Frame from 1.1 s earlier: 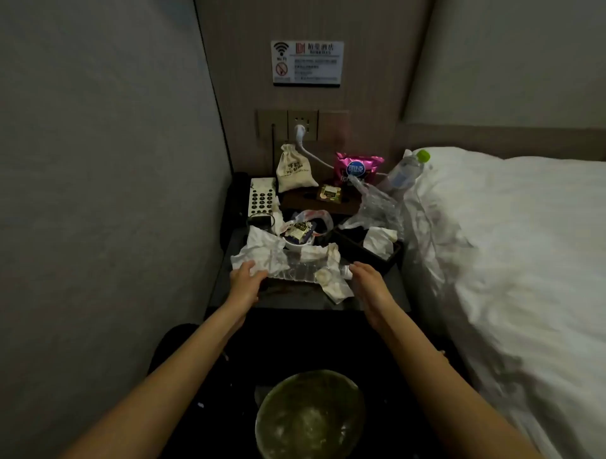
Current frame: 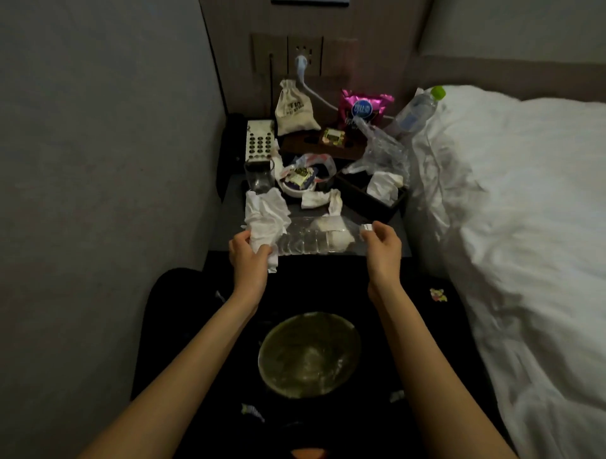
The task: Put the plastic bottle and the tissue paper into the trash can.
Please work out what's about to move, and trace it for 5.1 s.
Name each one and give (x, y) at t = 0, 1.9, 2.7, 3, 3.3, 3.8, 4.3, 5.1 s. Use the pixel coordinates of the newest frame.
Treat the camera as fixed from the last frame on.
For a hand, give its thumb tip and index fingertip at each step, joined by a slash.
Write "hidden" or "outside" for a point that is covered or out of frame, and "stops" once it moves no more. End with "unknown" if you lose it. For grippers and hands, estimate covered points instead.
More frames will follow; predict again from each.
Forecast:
empty clear plastic bottle with white cap: (311, 238) (313, 342) hidden hidden hidden hidden hidden hidden
large white tissue: (264, 230) (300, 338) (296, 344) stops
crumpled stained tissue: (268, 202) (268, 202) (268, 202) (268, 202) (268, 195) (275, 190) (308, 192) (303, 210)
long stained tissue: (331, 219) (331, 219) (331, 219) (331, 219) (330, 218) (329, 216) (329, 202) (320, 217)
left hand: (266, 245)/(255, 233) (289, 347)/(285, 349) (300, 248)/(306, 249) (268, 219)/(268, 215) (259, 210)/(250, 198) (266, 200)/(265, 195) (305, 199)/(304, 197) (302, 214)/(303, 211)
right hand: (367, 227)/(376, 221) (331, 341)/(332, 341) (336, 243)/(343, 232) (334, 243)/(338, 229) (343, 228)/(345, 229) (331, 239)/(341, 224) (334, 204)/(336, 204) (325, 216)/(328, 218)

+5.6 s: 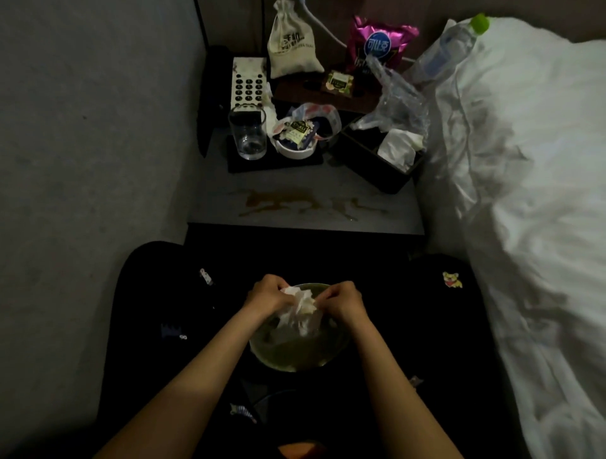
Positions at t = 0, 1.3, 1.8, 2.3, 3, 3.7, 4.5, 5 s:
clear plastic wrapper with red print: (319, 115) (319, 115) (324, 117) (325, 112) (301, 262) (280, 330) hidden hidden
crumpled white tissue: (400, 149) (392, 146) (377, 137) (397, 87) (345, 237) (308, 305) (308, 295) (308, 295)
clear plastic bag: (396, 104) (396, 104) (401, 94) (368, 62) (323, 299) (305, 334) (299, 319) (299, 319)
left hand: (297, 298)/(290, 292) (319, 143)/(319, 130) (312, 141)/(309, 113) (308, 122)/(306, 102) (284, 248)/(286, 265) (292, 299)/(292, 310) (250, 129)/(254, 125) (244, 132)/(240, 106)
right hand: (317, 302)/(318, 303) (396, 153)/(400, 143) (379, 131)/(373, 129) (406, 85)/(404, 79) (349, 238)/(351, 224) (326, 302)/(333, 300) (286, 145)/(280, 143) (287, 118)/(282, 108)

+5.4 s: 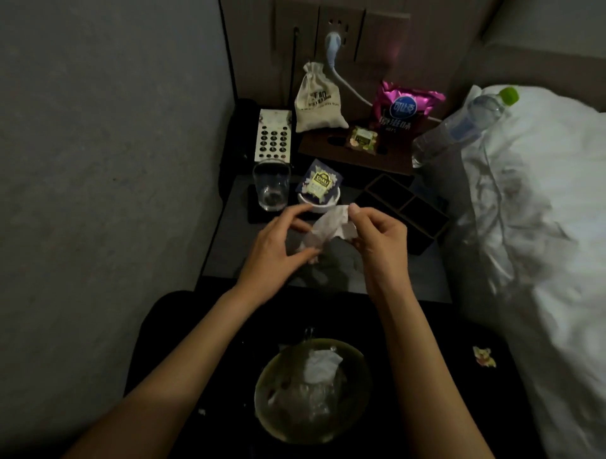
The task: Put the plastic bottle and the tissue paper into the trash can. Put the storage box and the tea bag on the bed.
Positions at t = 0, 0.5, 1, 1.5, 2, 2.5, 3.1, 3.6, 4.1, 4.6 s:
small twisted white tissue: (329, 226) (326, 361) (324, 377) (324, 377) (324, 377) (324, 377) hidden hidden hidden hidden
black divided storage box: (405, 210) (405, 210) (405, 210) (396, 205) (393, 207) (436, 199) outside outside outside outside
left hand: (320, 249)/(314, 208) (311, 361)/(311, 348) (317, 341)/(318, 337) (324, 240)/(339, 246) (357, 207)/(353, 189) (425, 209)/(398, 169) outside outside outside outside
right hand: (349, 205)/(338, 219) (346, 359)/(340, 365) (338, 337)/(336, 334) (401, 224)/(410, 214) (399, 233)/(421, 196) (460, 233)/(466, 173) outside outside outside outside

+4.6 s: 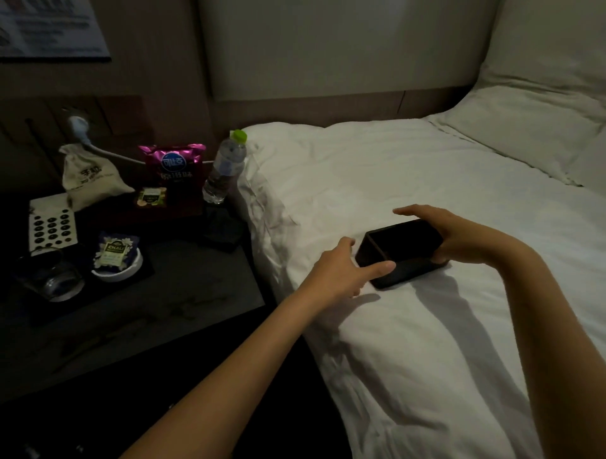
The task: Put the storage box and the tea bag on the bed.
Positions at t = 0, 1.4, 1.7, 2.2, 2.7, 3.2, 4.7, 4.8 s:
blue tea bag packet: (115, 253) (113, 251) (120, 241) (123, 246) (114, 251) (129, 246) hidden hidden
brown and green tea bag packet: (151, 197) (151, 197) (151, 197) (151, 197) (145, 215) (132, 209) (402, 226) (400, 229)
left hand: (393, 264)/(357, 241) (109, 272)/(91, 248) (115, 245)/(97, 233) (111, 251)/(114, 242) (104, 257)/(105, 244) (116, 251)/(120, 237) (389, 236)/(385, 233) (387, 234)/(383, 238)
right hand: (435, 256)/(394, 213) (126, 245)/(121, 241) (127, 222)/(114, 222) (131, 215)/(133, 192) (145, 227)/(137, 211) (147, 207)/(129, 203) (403, 239)/(411, 226) (402, 238)/(410, 230)

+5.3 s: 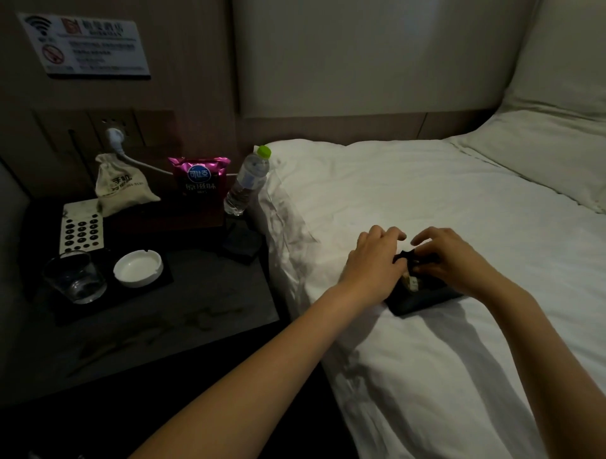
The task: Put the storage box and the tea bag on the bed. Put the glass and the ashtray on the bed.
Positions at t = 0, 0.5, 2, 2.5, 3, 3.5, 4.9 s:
clear drinking glass: (77, 278) (77, 278) (74, 274) (103, 239) (133, 250) (132, 253) (33, 255)
round white ashtray: (138, 268) (138, 268) (134, 268) (138, 267) (141, 268) (138, 267) (48, 273)
left hand: (402, 254)/(404, 234) (330, 249)/(328, 231) (100, 286)/(65, 268) (124, 254)/(94, 230) (148, 262)/(123, 240) (147, 266)/(124, 245) (60, 274)/(50, 251)
right hand: (415, 266)/(411, 258) (367, 233)/(369, 173) (124, 292)/(143, 236) (121, 290)/(148, 238) (115, 284)/(152, 240) (115, 284)/(149, 241) (96, 305)/(91, 250)

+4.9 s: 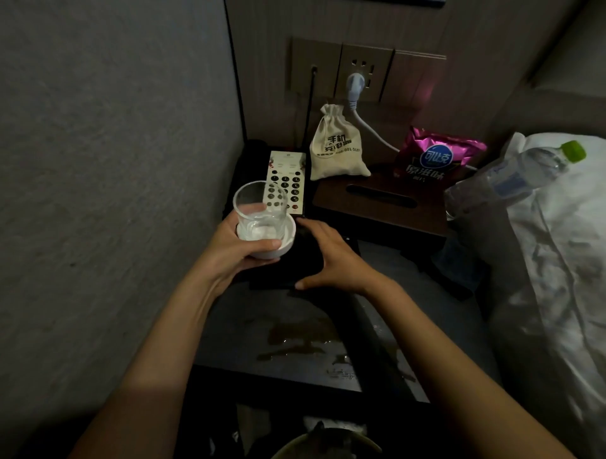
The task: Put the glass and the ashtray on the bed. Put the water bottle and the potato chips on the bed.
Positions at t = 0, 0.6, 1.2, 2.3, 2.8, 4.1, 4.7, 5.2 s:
clear drinking glass: (261, 212) (245, 211) (295, 225) outside outside outside outside outside
round white ashtray: (268, 237) (254, 234) (290, 245) outside outside outside outside outside
flat black tray: (301, 264) (299, 264) (402, 279) outside outside outside stops
left hand: (282, 246)/(271, 209) (265, 244)/(255, 208) (309, 263)/(300, 218) outside outside outside outside (518, 241)/(487, 196)
right hand: (294, 285)/(299, 217) (302, 292)/(297, 227) (385, 299)/(377, 215) outside outside outside outside (573, 188)/(592, 143)

